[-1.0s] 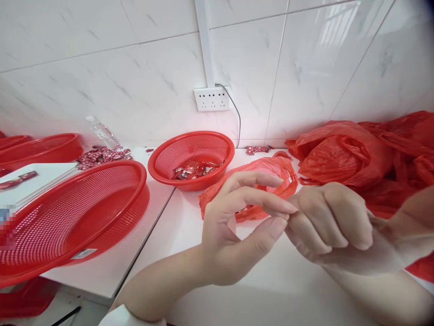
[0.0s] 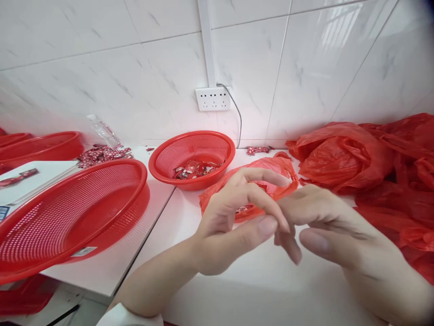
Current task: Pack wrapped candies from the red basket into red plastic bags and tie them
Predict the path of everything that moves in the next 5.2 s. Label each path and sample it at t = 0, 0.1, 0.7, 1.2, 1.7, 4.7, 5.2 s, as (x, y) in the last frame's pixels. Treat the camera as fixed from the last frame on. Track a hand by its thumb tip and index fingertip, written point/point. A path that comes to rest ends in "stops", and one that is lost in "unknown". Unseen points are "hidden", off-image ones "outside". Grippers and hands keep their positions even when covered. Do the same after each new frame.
left hand: (281, 226)/(283, 238) (283, 226)/(282, 236) (284, 223)/(292, 235) (288, 229)/(282, 242) (287, 225)/(299, 238) (266, 239)/(296, 231) (274, 247)/(298, 251)
right hand: (302, 243)/(317, 269) (287, 243)/(299, 271) (285, 236)/(297, 264) (286, 223)/(295, 251) (299, 218)/(299, 242) unknown

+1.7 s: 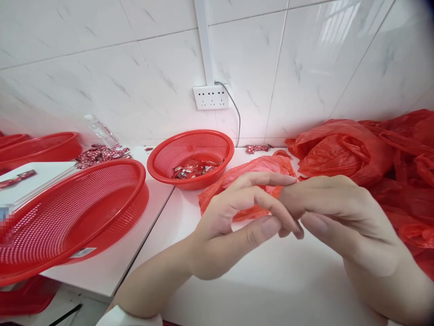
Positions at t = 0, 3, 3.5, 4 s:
red plastic bag with candies: (255, 172) (255, 172) (255, 172) (253, 186)
left hand: (285, 225)/(297, 238) (264, 240)/(295, 231) (272, 247)/(296, 251) (238, 186)/(234, 191)

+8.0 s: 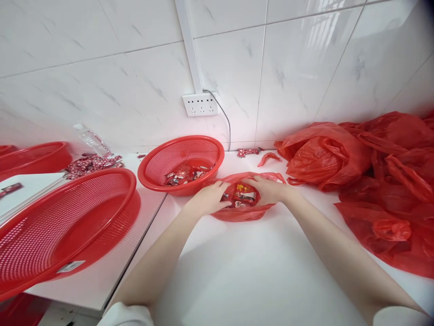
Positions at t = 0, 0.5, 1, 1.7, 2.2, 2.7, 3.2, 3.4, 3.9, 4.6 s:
red bride-and-groom candy packet: (245, 193) (245, 193) (247, 191) (264, 164) (233, 180) (239, 182) (234, 180) (236, 178) (236, 179) (239, 175)
left hand: (230, 200)/(231, 187) (233, 211)/(232, 181) (233, 206)/(233, 185) (221, 180)/(225, 184) (236, 188)/(238, 190) (237, 191)/(236, 193) (234, 190)/(236, 186) (238, 193)/(238, 188) (241, 199)/(238, 200) (239, 195)/(238, 195)
right hand: (254, 206)/(243, 182) (253, 206)/(243, 181) (248, 191)/(249, 189) (270, 167)/(268, 174) (243, 187)/(245, 192) (244, 186)/(247, 193) (240, 194)/(239, 198) (243, 192)/(235, 191) (241, 194)/(234, 192) (243, 192)/(237, 189)

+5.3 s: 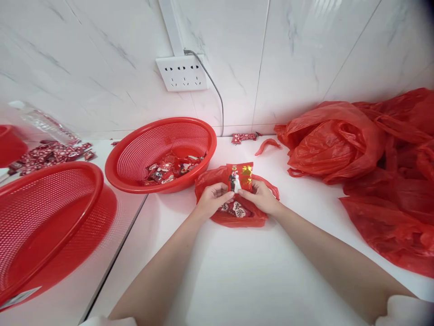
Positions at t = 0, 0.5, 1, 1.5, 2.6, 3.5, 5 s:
red bride-and-groom candy packet: (239, 178) (238, 179) (239, 178) (235, 180) (231, 179) (231, 188) (236, 203)
left hand: (236, 194)/(232, 194) (234, 191)/(230, 195) (235, 194)/(230, 198) (238, 197)/(235, 192) (228, 184)/(231, 182) (237, 195)/(236, 186) (234, 190)/(230, 192)
right hand: (237, 191)/(234, 188) (237, 193)/(231, 189) (238, 191)/(234, 187) (236, 194)/(232, 191) (242, 182)/(244, 196) (239, 187)/(242, 194) (237, 190)/(241, 196)

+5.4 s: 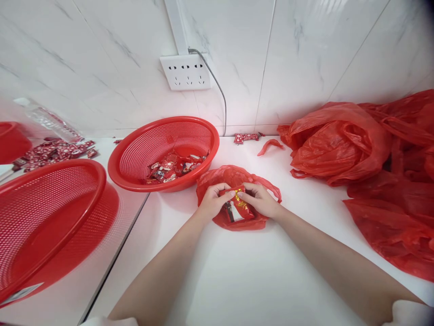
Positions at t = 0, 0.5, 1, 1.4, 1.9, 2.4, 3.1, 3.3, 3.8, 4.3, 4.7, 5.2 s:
red bride-and-groom candy packet: (237, 205) (241, 207) (239, 191) (239, 193) (237, 193) (234, 197) (232, 198) (232, 198) (235, 192) (237, 187) (240, 181) (239, 179)
left hand: (238, 192)/(233, 196) (240, 194)/(236, 197) (238, 194)/(240, 187) (240, 195)/(242, 187) (238, 192)/(238, 187) (240, 195)/(234, 195) (239, 195)/(236, 193) (240, 197)/(236, 195) (239, 195)/(239, 191) (239, 196)/(238, 188) (235, 188)/(232, 192) (237, 190)/(232, 195)
right hand: (239, 193)/(244, 200) (239, 191)/(244, 197) (245, 181)/(243, 186) (241, 187)/(238, 190) (241, 187)/(240, 192) (238, 192)/(241, 199) (240, 188)/(245, 193) (241, 188)/(245, 194) (245, 181)/(248, 189) (238, 192)/(235, 189) (242, 185)/(237, 183) (245, 180)/(242, 182)

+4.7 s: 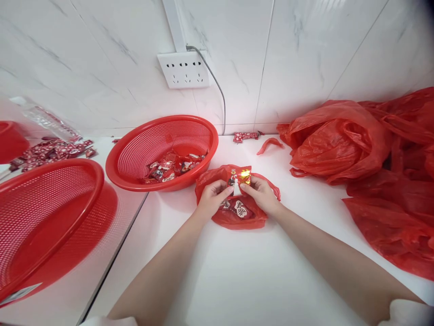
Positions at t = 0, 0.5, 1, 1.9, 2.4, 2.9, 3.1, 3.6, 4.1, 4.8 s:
red bride-and-groom candy packet: (239, 180) (238, 179) (232, 178) (231, 182) (229, 181) (234, 178) stops
left hand: (234, 188)/(231, 192) (236, 189)/(232, 194) (236, 192)/(237, 186) (236, 193)/(236, 185) (237, 197)/(238, 188) (238, 196)/(238, 185) (237, 196)/(238, 187) (231, 186)/(234, 187) (232, 188)/(234, 184) (227, 183)/(233, 188)
right hand: (241, 184)/(236, 182) (244, 180)/(241, 182) (238, 187)/(236, 186) (239, 190)/(237, 194) unknown

